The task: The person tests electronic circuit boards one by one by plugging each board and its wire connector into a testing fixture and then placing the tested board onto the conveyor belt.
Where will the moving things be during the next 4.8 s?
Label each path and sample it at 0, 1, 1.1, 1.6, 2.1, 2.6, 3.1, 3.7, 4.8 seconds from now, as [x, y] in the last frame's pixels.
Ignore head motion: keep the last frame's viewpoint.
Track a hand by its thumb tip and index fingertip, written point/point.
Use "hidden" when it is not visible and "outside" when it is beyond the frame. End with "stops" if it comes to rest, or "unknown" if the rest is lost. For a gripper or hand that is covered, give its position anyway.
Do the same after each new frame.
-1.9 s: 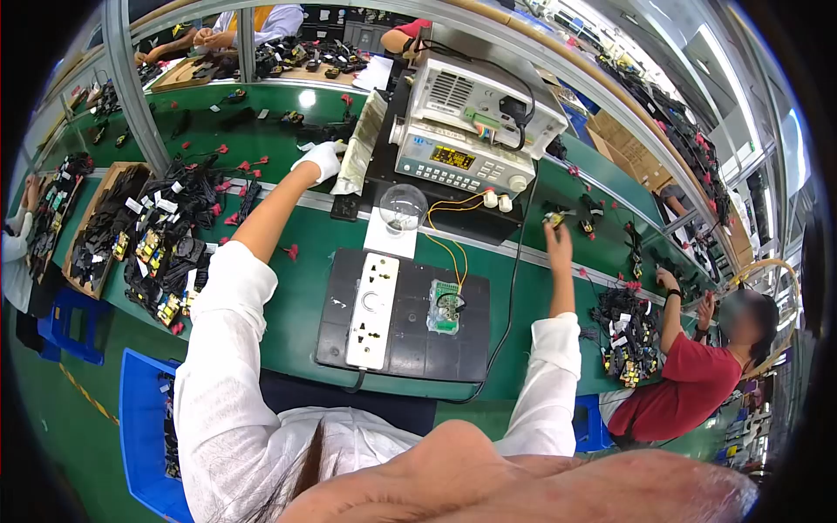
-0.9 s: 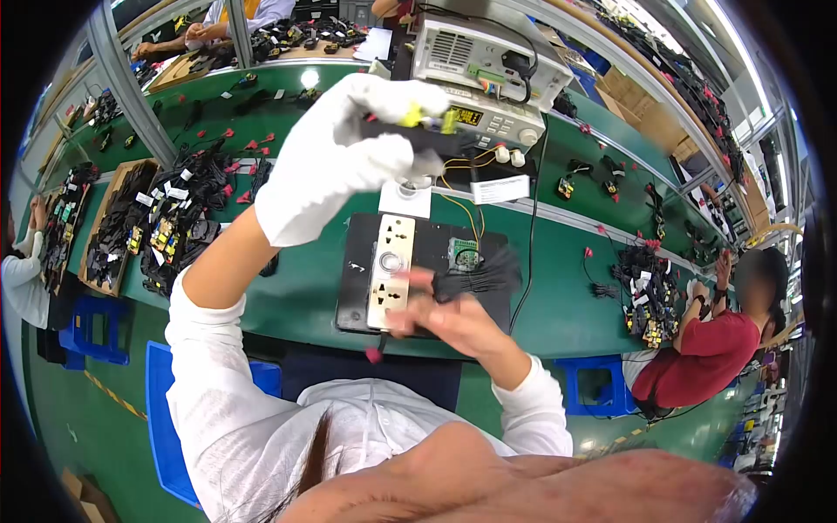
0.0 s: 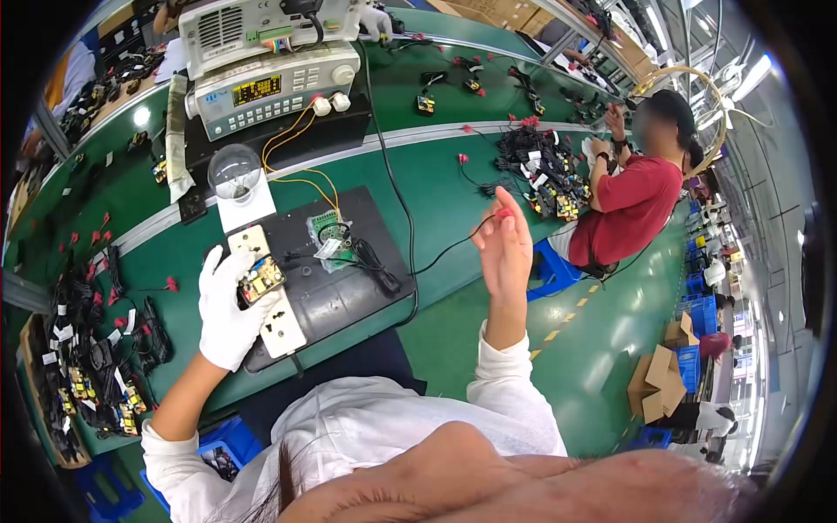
circuit board with black cable: [262, 278] [240, 281] [235, 282] [235, 280] [243, 278] [245, 277] [245, 277] [247, 277] [314, 316]
left hand: [267, 299]/[247, 260] [267, 305]/[248, 262] [265, 305]/[248, 262] [268, 305]/[249, 261] [267, 305]/[248, 262] [268, 303]/[247, 259] [264, 302]/[248, 262] [263, 301]/[248, 264] [339, 323]/[298, 308]
right hand: [510, 217]/[500, 186] [497, 224]/[504, 208] [512, 249]/[524, 226] [399, 247]/[394, 237] [332, 250]/[337, 237] [330, 252]/[336, 240] [330, 254]/[338, 242] [330, 253]/[338, 242] [321, 344]/[352, 279]

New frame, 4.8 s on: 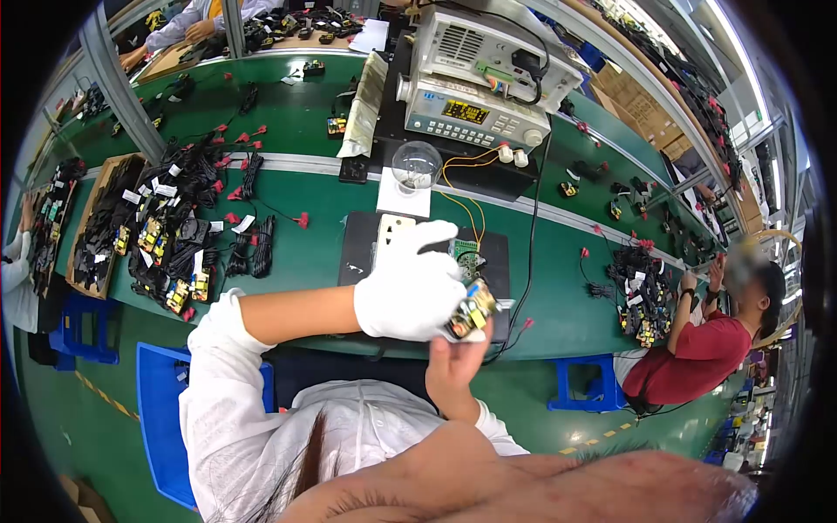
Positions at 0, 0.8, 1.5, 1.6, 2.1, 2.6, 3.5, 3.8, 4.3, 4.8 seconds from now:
circuit board with black cable: [472, 309] [665, 157] [587, 195] stops
circuit board with black cable: [336, 126] [340, 125] [338, 17] [421, 37] [372, 213] [409, 265] [400, 264] stops
left hand: [459, 330]/[436, 300] [344, 130]/[344, 116] [336, 32]/outside [434, 66]/outside [386, 239]/[384, 181] [406, 284]/[408, 245] [387, 285]/[391, 246] stops
right hand: [433, 339]/[482, 302] [645, 163]/[653, 152] [581, 178]/[581, 164] [582, 220]/[551, 160] [576, 328]/[573, 317] [603, 304]/[605, 279] [606, 299]/[601, 271] [608, 301]/[601, 283] [601, 289]/[604, 282] [607, 291]/[605, 294]

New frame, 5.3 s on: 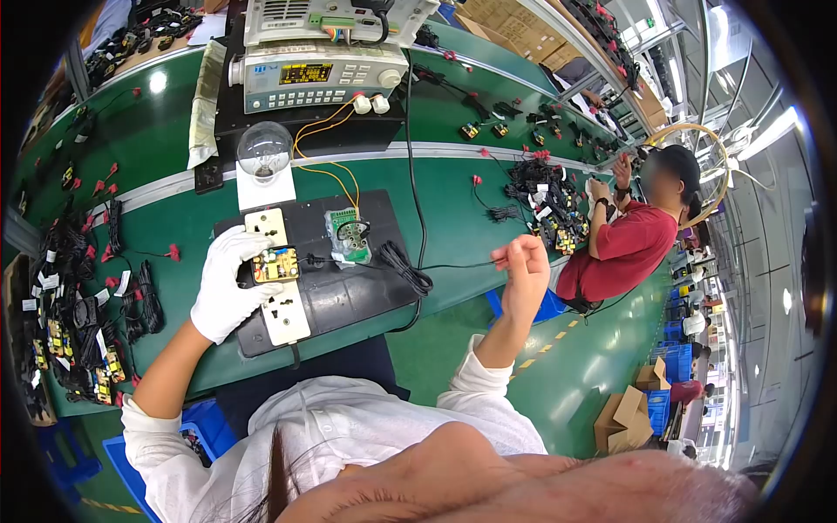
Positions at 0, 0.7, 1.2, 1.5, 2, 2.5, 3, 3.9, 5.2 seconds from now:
right hand: [517, 241]/[517, 240] [517, 239]/[509, 236] [515, 228]/[507, 216] [508, 214]/[501, 204] [487, 197]/[488, 182] [527, 258]/[527, 240] [366, 259]/[371, 244] [342, 250]/[350, 241] [368, 250]/[373, 233]

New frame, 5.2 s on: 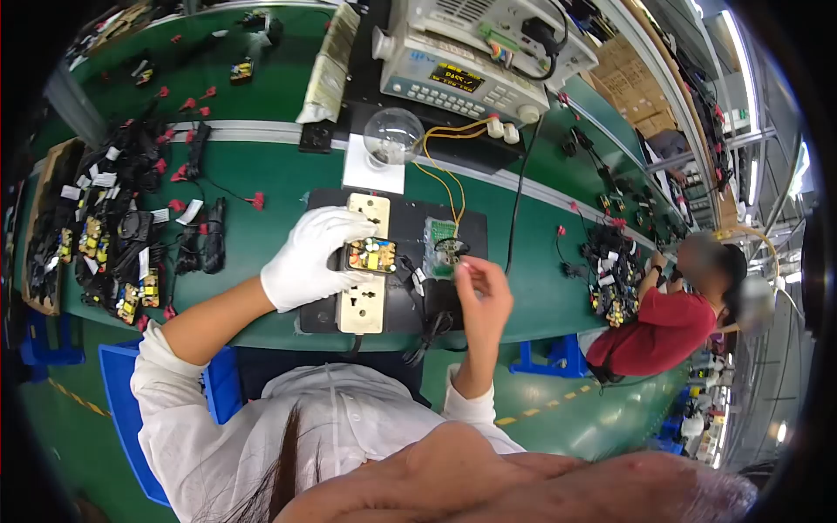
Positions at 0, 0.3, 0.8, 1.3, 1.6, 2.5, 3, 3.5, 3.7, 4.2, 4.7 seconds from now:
circuit board with black cable: [370, 255] [381, 258] [477, 311] [526, 308] [633, 188] [565, 178] stops
circuit board with black cable: [242, 72] [242, 72] [242, 72] [242, 72] [247, 70] [271, 63] [362, 214] [382, 253] [387, 263] [377, 257] [375, 257]
left hand: [366, 278]/[371, 232] [386, 276]/[380, 239] [463, 325]/[489, 300] [466, 322]/[484, 289] [303, 67]/[309, 43] [313, 110]/[306, 1] [369, 263]/[355, 197] [369, 270]/[376, 219] [376, 277]/[384, 228] [374, 275]/[375, 234] [366, 281]/[372, 237]
right hand: [460, 270]/[471, 256] [422, 331]/[426, 316] [457, 338]/[498, 299] [497, 342]/[533, 288] [628, 201]/[630, 187] [551, 179]/[562, 152] [517, 334]/[506, 317] [596, 320]/[594, 281] [590, 313]/[584, 280] [573, 294]/[575, 259] [573, 305]/[568, 285]

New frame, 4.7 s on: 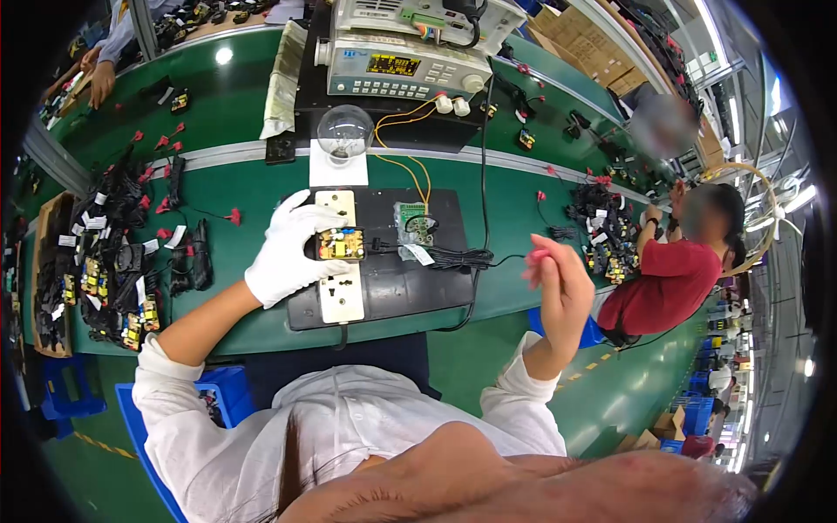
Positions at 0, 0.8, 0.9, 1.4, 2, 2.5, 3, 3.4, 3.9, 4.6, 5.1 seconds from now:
right hand: [546, 256]/[537, 236] [423, 242]/[427, 236] [420, 242]/[427, 236] stops

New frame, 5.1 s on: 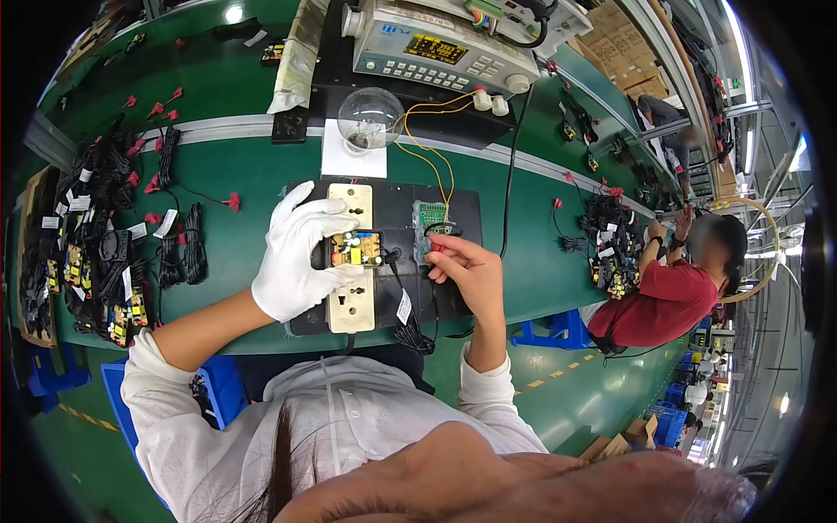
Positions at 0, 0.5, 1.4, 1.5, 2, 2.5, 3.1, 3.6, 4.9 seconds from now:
circuit board with black cable: [356, 248] [355, 250] [356, 249] [356, 248] [377, 255] [476, 332] [660, 136] [579, 137] [579, 137]
circuit board with black cable: hidden hidden hidden hidden hidden hidden hidden [113, 251] [209, 163]
left hand: [356, 270]/[350, 228] [353, 278]/[352, 228] [349, 275]/[353, 229] [350, 274]/[353, 228] [376, 287]/[368, 237] [389, 340]/[400, 326] [101, 261]/[107, 216] [113, 254]/[125, 223] [244, 194]/[212, 111]
right hand: [433, 255]/[432, 236] [434, 255]/[431, 235] [435, 255]/[432, 236] [434, 254]/[432, 236] [443, 327]/[433, 302] [447, 385]/[484, 308] [636, 139]/[646, 124] [497, 129]/[499, 126] [550, 262]/[532, 253]

